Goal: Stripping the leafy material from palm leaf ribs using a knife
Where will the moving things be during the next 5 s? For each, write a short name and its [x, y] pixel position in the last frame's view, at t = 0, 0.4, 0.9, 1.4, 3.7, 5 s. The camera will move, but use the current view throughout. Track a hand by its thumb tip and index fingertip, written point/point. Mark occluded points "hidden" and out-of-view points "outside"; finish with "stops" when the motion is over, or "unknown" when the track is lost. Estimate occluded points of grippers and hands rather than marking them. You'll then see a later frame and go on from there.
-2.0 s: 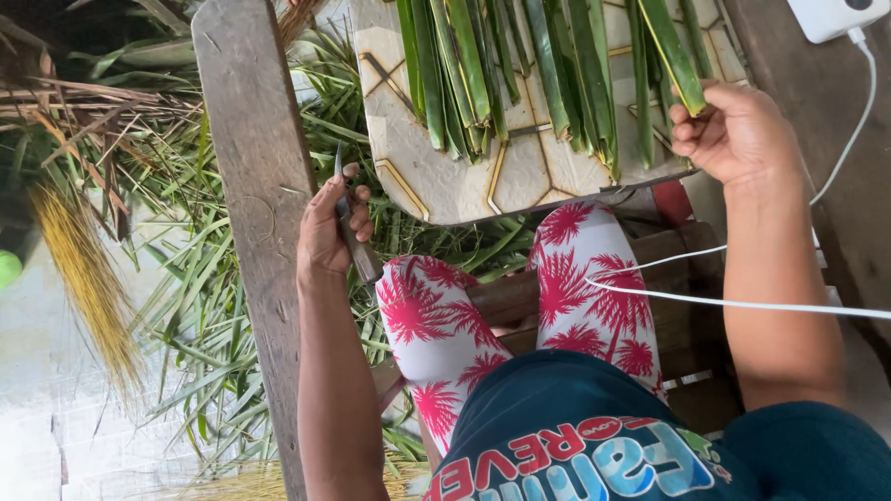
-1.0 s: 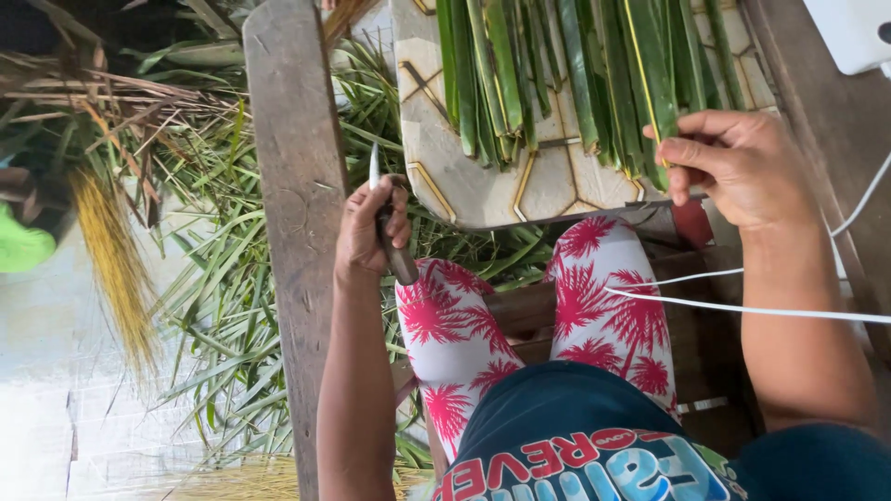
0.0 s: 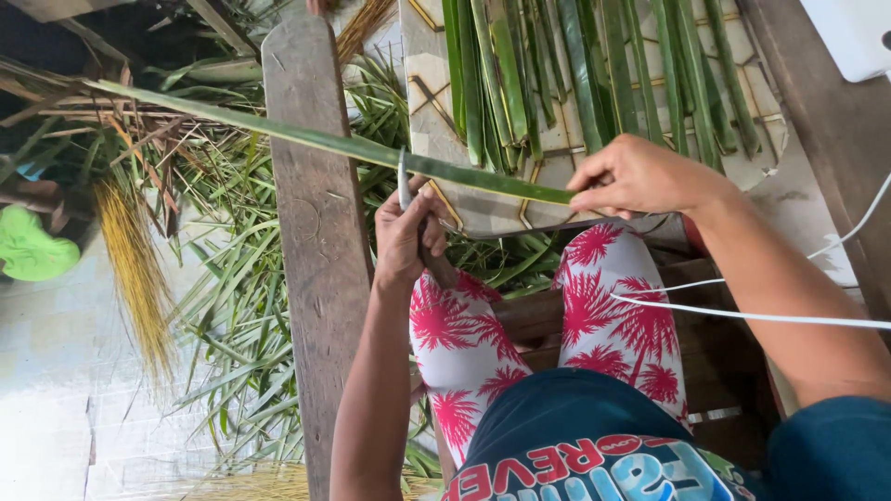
small knife with dark handle: [419, 230] [395, 225] [389, 221] [382, 224] [378, 222] [390, 234]
palm leaflet with thin rib: [334, 142] [293, 167] [342, 170] [330, 162] [318, 152] [329, 157]
left hand: [428, 192]/[430, 178] [400, 188]/[403, 198] [386, 187]/[389, 198] [382, 186]/[383, 197] [371, 183]/[376, 177] [395, 199]/[393, 206]
right hand: [583, 210]/[572, 209] [535, 204]/[523, 202] [505, 210]/[506, 217] [488, 222]/[493, 230] [565, 345]/[550, 337] [484, 253]/[482, 264]

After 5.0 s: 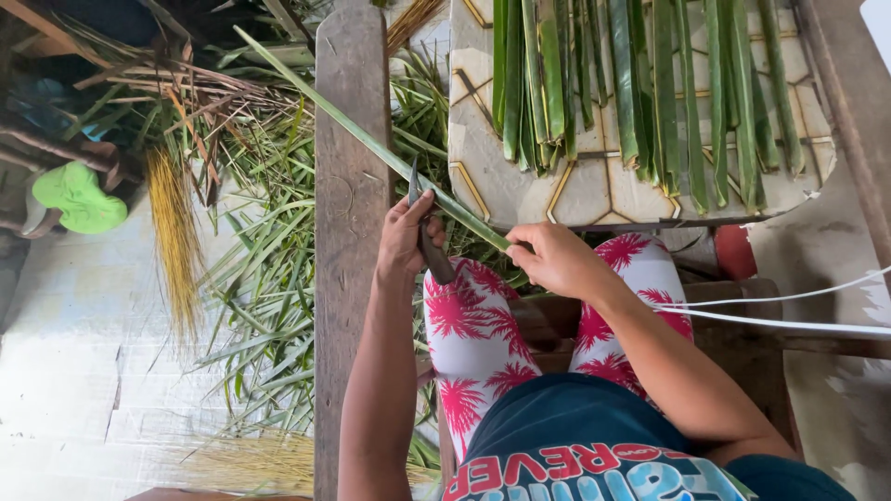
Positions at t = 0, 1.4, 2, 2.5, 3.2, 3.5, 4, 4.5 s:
small knife with dark handle: [422, 227] [441, 266] [438, 268] [438, 265] [445, 264] [447, 267] [456, 267] [459, 277]
palm leaflet with thin rib: [373, 145] [360, 154] [363, 146] [368, 145] [372, 125] [366, 125] [366, 122] [317, 148]
left hand: [431, 193]/[429, 200] [447, 225]/[449, 231] [448, 230]/[449, 238] [433, 226]/[445, 220] [435, 227]/[441, 216] [435, 233]/[443, 218] [451, 238]/[460, 222] [452, 237]/[456, 222]
right hand: [514, 256]/[511, 266] [491, 259]/[490, 252] [485, 255]/[486, 254] [485, 245]/[486, 243] [463, 208]/[469, 216] [464, 204]/[466, 207] [465, 205]/[468, 212] [465, 223]/[470, 220]

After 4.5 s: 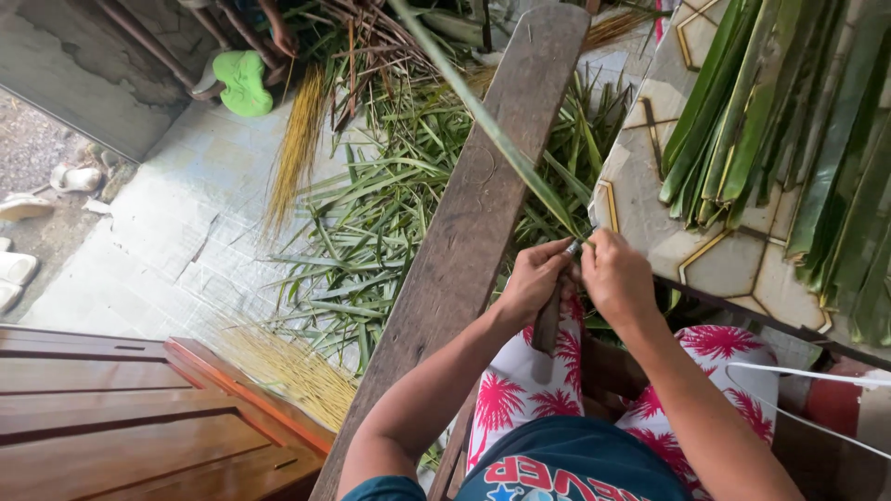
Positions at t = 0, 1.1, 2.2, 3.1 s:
small knife with dark handle: [555, 294] [536, 307] [540, 292] [537, 283]
palm leaflet with thin rib: [487, 122] [515, 135] [497, 142] [496, 121]
left hand: [569, 255]/[575, 243] [566, 269]/[569, 263] [555, 251]/[562, 246] [554, 247]/[557, 239]
right hand: [586, 247]/[592, 247] [583, 294]/[588, 292] [585, 298]/[596, 285] [570, 258]/[578, 260]

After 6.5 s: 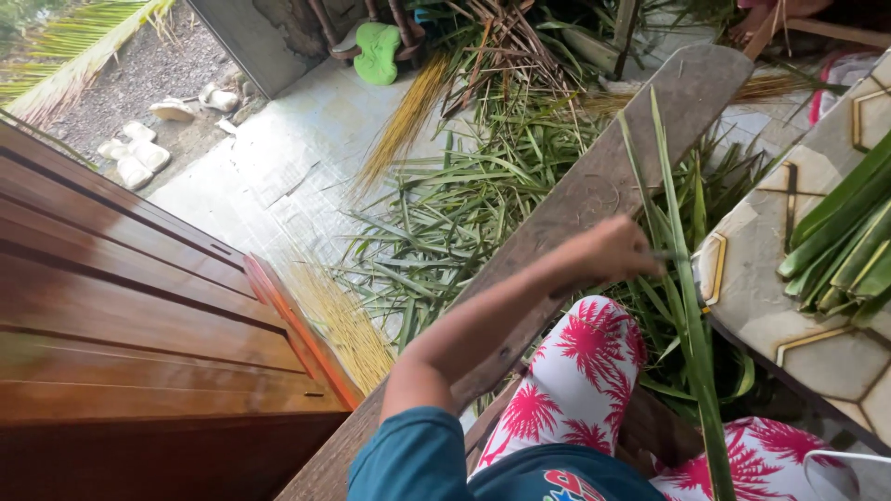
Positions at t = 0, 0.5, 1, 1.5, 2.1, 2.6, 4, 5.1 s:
small knife with dark handle: [620, 264] [639, 320] [638, 324] [629, 315] [630, 317] [633, 319] [622, 271] [627, 281]
palm leaflet with thin rib: [692, 320] [680, 312] [669, 373] [670, 350] [659, 362] [674, 363] [694, 319] [688, 320]
left hand: [661, 272]/[641, 275] [687, 325]/[671, 331] [683, 334]/[662, 334] [673, 303]/[656, 288] [669, 309]/[663, 310] [678, 304]/[671, 307] [660, 248]/[663, 246] [659, 250]/[669, 238]

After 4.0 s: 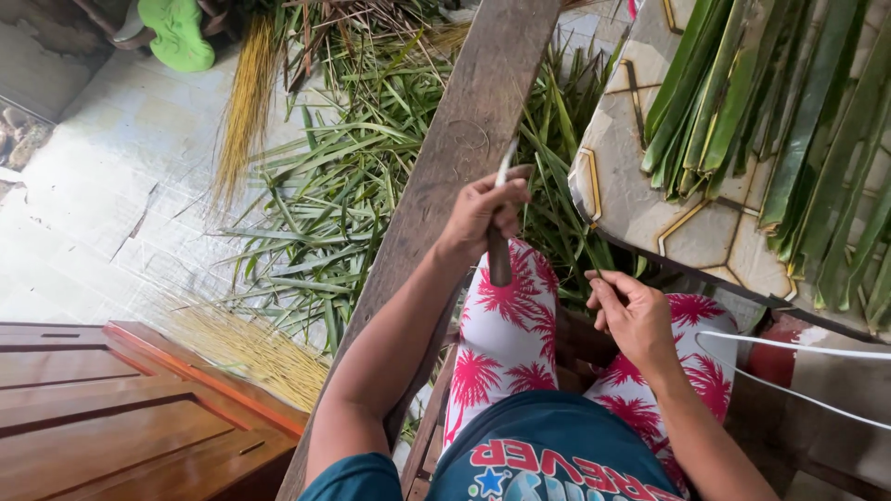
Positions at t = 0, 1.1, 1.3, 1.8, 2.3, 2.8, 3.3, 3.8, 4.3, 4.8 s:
small knife with dark handle: [497, 213] [504, 221] [504, 223] [504, 221] [509, 231] [509, 231] [514, 234] [515, 240] [513, 239] [512, 231]
palm leaflet with thin rib: [571, 237] [566, 239] [568, 241] [565, 238] [564, 238] [561, 243] [574, 256] [579, 245] [570, 241] [565, 245]
left hand: [522, 181]/[525, 177] [522, 183]/[529, 167] [524, 184]/[532, 169] [523, 182]/[529, 170] [532, 192]/[538, 179] [532, 192]/[538, 181] [540, 201]/[548, 187] [545, 210]/[553, 196] [542, 208]/[551, 196] [534, 200]/[541, 186]
right hand: [597, 285]/[586, 277] [593, 288]/[583, 280] [588, 291]/[576, 283] [592, 293]/[585, 281] [585, 287]/[580, 275] [578, 302]/[563, 297] [587, 290]/[572, 287] [599, 281]/[590, 271] [586, 288]/[580, 278] [584, 305]/[574, 294]

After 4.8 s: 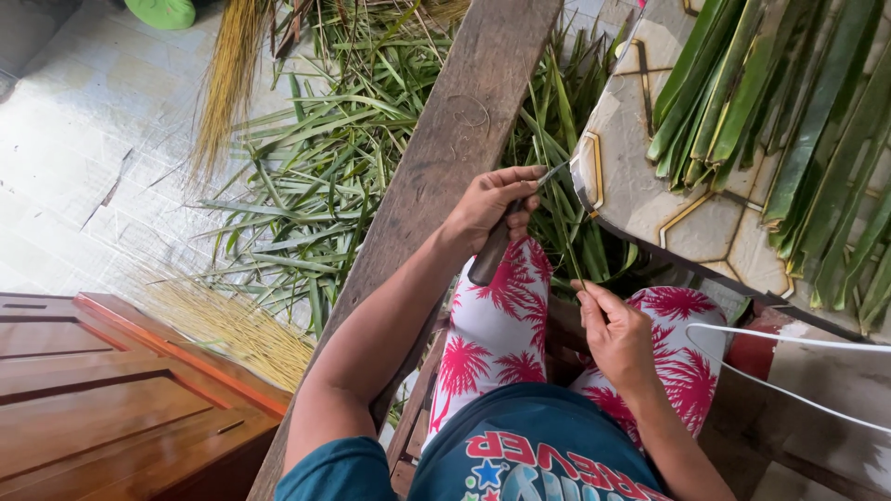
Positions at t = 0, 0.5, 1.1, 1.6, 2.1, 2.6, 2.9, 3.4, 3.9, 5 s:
small knife with dark handle: [511, 217] [507, 215] [504, 204] [497, 193] [514, 221] [509, 226] [503, 213] [487, 188] [525, 229] [529, 237]
palm leaflet with thin rib: [565, 234] [565, 235] [576, 247] [560, 270] [583, 217] [575, 222] [567, 230] [564, 244] [588, 232] [588, 202]
left hand: [536, 185]/[543, 171] [534, 183]/[543, 169] [524, 174]/[535, 159] [506, 161]/[515, 144] [540, 191]/[557, 172] [542, 196]/[556, 183] [527, 181]/[541, 166] [495, 150]/[503, 128] [553, 205]/[570, 194] [563, 209]/[581, 192]
right hand: [582, 297]/[572, 285] [602, 332]/[592, 312] [635, 385]/[618, 367] [657, 416]/[637, 402] [625, 343]/[611, 328] [615, 339]/[605, 321] [619, 358]/[606, 339] [648, 394]/[631, 377] [628, 346]/[613, 331] [593, 210]/[584, 207]

